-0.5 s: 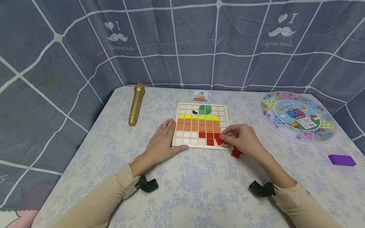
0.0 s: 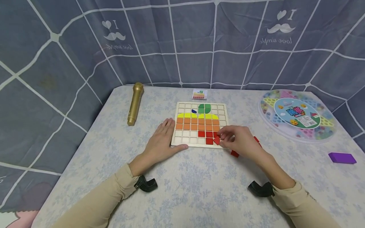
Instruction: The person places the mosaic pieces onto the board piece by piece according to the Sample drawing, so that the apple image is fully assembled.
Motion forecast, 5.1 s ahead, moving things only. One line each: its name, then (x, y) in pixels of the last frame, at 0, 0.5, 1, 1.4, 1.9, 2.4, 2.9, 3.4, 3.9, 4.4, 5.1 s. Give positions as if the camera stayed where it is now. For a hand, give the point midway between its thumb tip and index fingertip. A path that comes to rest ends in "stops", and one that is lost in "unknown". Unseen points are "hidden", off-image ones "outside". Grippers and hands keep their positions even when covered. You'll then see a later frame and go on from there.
red square tile: hidden hidden hidden hidden (253, 139) (254, 136) (234, 131) (206, 135) (201, 141) stops
right hand: (218, 141) (217, 142) (217, 142) (237, 133) (250, 138) (251, 138) (231, 131) (203, 136) (199, 140) (215, 137) (242, 139)

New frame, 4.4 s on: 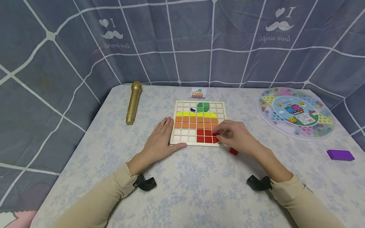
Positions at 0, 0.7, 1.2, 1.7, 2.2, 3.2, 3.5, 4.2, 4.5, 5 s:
red square tile: (245, 137) (245, 137) (242, 134) (224, 131) (196, 131) (192, 132) stops
right hand: (214, 136) (241, 137) (239, 135) (220, 131) (192, 132) (190, 134) (190, 134) (222, 133) (229, 139) (230, 139)

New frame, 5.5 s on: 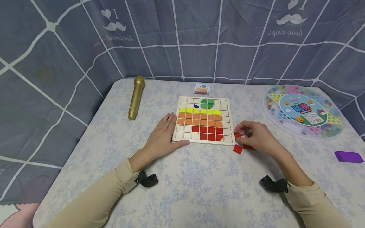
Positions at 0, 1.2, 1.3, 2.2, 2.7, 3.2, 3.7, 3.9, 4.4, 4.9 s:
red quarter-round tile: (238, 136) (223, 124) (216, 126) (180, 134) stops
red square tile: (238, 149) (238, 149) (238, 149) (238, 149) (238, 149) (238, 150) (237, 151) (238, 148) (232, 146) (197, 129)
right hand: (235, 137) (218, 127) (212, 128) (177, 134) (178, 135) (205, 136) (232, 145) (234, 150) (228, 148) (194, 130)

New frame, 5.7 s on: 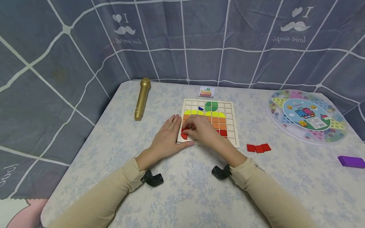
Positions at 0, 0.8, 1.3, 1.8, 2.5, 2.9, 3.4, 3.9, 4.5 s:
red square tile: (266, 147) (266, 147) (266, 147) (266, 147) (266, 149) (264, 144) (227, 135) (195, 129) (193, 130)
right hand: (181, 131) (197, 134) (231, 136) (253, 145) (262, 151) (262, 147) (226, 137) (192, 130) (194, 132)

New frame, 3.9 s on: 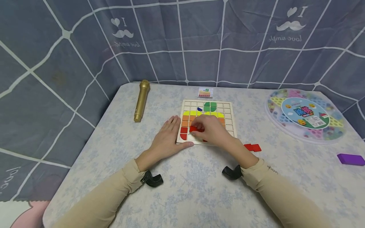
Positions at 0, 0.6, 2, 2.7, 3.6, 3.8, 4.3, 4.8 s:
red square tile: (256, 148) (256, 148) (256, 147) (228, 136) (192, 136) stops
right hand: (190, 130) (193, 132) (253, 148) (225, 137) (188, 139) (188, 139) (203, 139) (237, 143)

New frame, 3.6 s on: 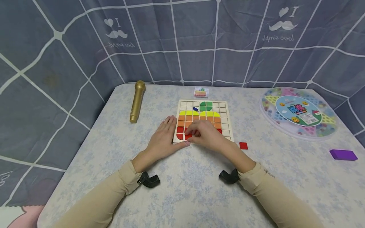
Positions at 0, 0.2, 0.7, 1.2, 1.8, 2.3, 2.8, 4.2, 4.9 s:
red square tile: (244, 146) (244, 146) (244, 146) (241, 143) (237, 141) (206, 132) (196, 136) stops
right hand: (185, 138) (184, 139) (199, 138) (233, 142) (234, 142) (201, 134) (192, 138) (207, 121) (202, 123)

